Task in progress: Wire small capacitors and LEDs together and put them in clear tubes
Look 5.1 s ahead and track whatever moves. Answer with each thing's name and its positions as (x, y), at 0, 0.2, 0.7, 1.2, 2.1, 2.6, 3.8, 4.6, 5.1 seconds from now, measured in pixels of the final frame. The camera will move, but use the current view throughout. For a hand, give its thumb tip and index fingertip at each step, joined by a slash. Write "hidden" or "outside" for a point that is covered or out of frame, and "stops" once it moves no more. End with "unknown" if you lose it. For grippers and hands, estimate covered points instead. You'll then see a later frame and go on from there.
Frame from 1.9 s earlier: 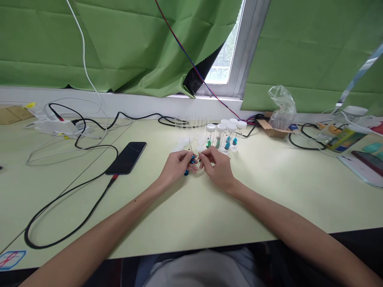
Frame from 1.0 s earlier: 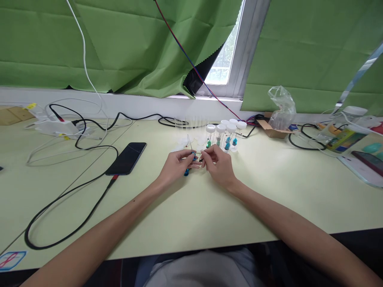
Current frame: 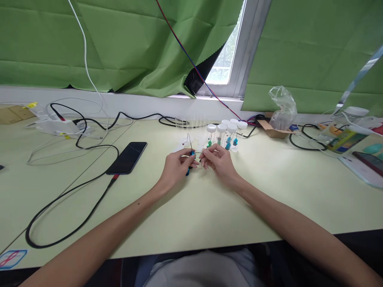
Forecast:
right hand: (203, 149)/(209, 155) (202, 151)/(208, 155) (204, 151)/(205, 153) (203, 151)/(203, 154) (205, 148)/(203, 152) (205, 146)/(202, 156) (203, 149)/(200, 150) (209, 144)/(205, 154) (212, 140)/(205, 156)

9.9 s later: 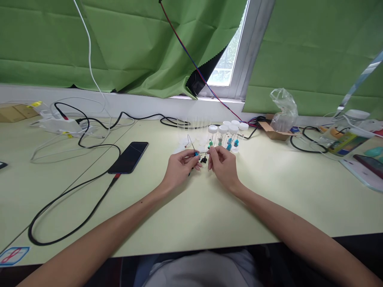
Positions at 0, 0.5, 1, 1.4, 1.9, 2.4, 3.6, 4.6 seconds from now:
right hand: (210, 146)/(209, 156) (207, 147)/(208, 158) (206, 149)/(205, 158) (206, 151)/(205, 158) (202, 156)/(203, 163) (202, 157)/(202, 162) (200, 158)/(194, 156) (205, 149)/(201, 156)

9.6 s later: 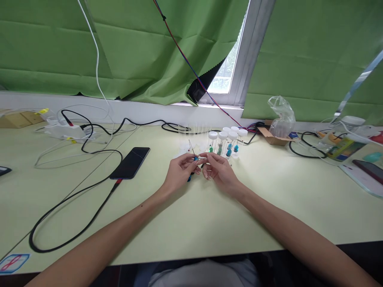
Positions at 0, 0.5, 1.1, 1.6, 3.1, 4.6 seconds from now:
right hand: (208, 155)/(201, 157) (207, 156)/(200, 158) (203, 159)/(201, 159) (205, 157)/(204, 163) (208, 155)/(202, 159) (202, 163)/(202, 162)

